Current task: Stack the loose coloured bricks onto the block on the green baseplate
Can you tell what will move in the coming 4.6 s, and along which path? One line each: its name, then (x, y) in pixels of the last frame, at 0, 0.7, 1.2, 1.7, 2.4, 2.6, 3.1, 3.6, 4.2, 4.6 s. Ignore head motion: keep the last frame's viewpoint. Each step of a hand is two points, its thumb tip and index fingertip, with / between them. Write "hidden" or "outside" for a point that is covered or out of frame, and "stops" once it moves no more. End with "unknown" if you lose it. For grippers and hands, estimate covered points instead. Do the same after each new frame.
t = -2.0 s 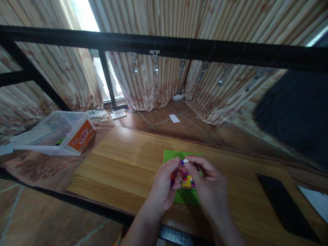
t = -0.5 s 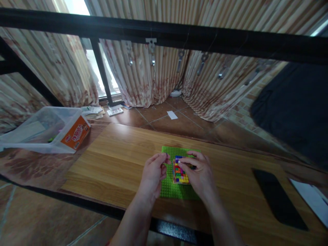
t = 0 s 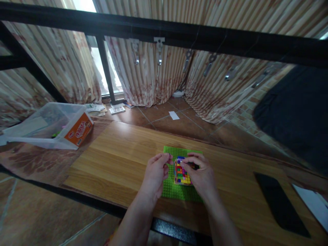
small purple brick: (170, 156) (171, 158) (182, 162) hidden hidden hidden (179, 162) stops
orange brick: hidden hidden hidden hidden hidden hidden (169, 166) (174, 162) (183, 161) (183, 161)
red brick: hidden hidden hidden hidden hidden hidden (165, 164) (176, 165) (182, 163) (186, 162)
left hand: (172, 155)/(172, 159) (175, 157)/(175, 160) (187, 162)/(184, 169) (178, 161)/(179, 161) (177, 163)/(183, 167) (177, 164)/(183, 168) (163, 149)/(172, 150) (159, 145)/(178, 145) (180, 154)/(181, 163) (185, 156)/(181, 165)
right hand: (182, 162)/(182, 162) (183, 162)/(181, 164) (187, 162)/(180, 161) (187, 162)/(184, 162) (184, 161)/(184, 160) (184, 162)/(184, 160) (194, 158)/(191, 158) (179, 167)/(176, 164) (186, 164)/(181, 163) (188, 164)/(184, 161)

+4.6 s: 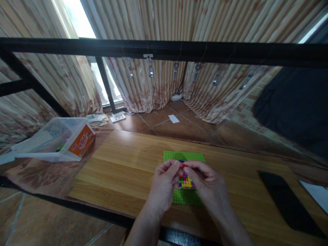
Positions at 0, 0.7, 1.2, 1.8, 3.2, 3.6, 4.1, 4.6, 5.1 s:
left hand: (182, 161)/(180, 169) (174, 160)/(176, 167) (175, 160)/(176, 167) (174, 160)/(177, 167) (178, 160)/(177, 164) (179, 161)/(177, 165) (181, 163)/(178, 162) (181, 161)/(177, 162) (160, 149)/(176, 149)
right hand: (186, 168)/(183, 165) (188, 168)/(184, 166) (188, 167)/(185, 164) (188, 164)/(188, 161) (196, 162)/(193, 163) (189, 165)/(188, 166) (187, 165)/(186, 161) (188, 164)/(187, 158) (190, 169)/(186, 167)

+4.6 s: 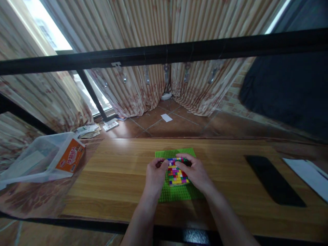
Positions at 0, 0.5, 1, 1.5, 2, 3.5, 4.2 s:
dark violet brick: hidden (159, 173) (160, 174) (157, 175) (159, 179) (161, 180) (163, 176)
dark violet brick: hidden (161, 175) (163, 174) (186, 158) (180, 162) hidden hidden
left hand: (169, 160)/(167, 162) (147, 152)/(162, 150) (148, 153)/(163, 151) (146, 154)/(158, 153) (157, 159)/(163, 159) (164, 162)/(165, 160) (150, 153)/(166, 152)
right hand: (176, 162)/(176, 156) (175, 167)/(171, 166) (167, 171)/(162, 174) (188, 158)/(185, 161) (182, 163)/(179, 163) (179, 163)/(179, 159) (168, 175)/(164, 172)

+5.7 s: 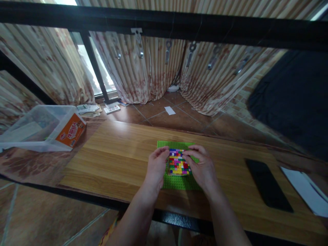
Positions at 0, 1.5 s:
left hand: (171, 151)/(170, 149) (192, 168)/(182, 147)
right hand: (185, 154)/(182, 155) (258, 157)/(248, 153)

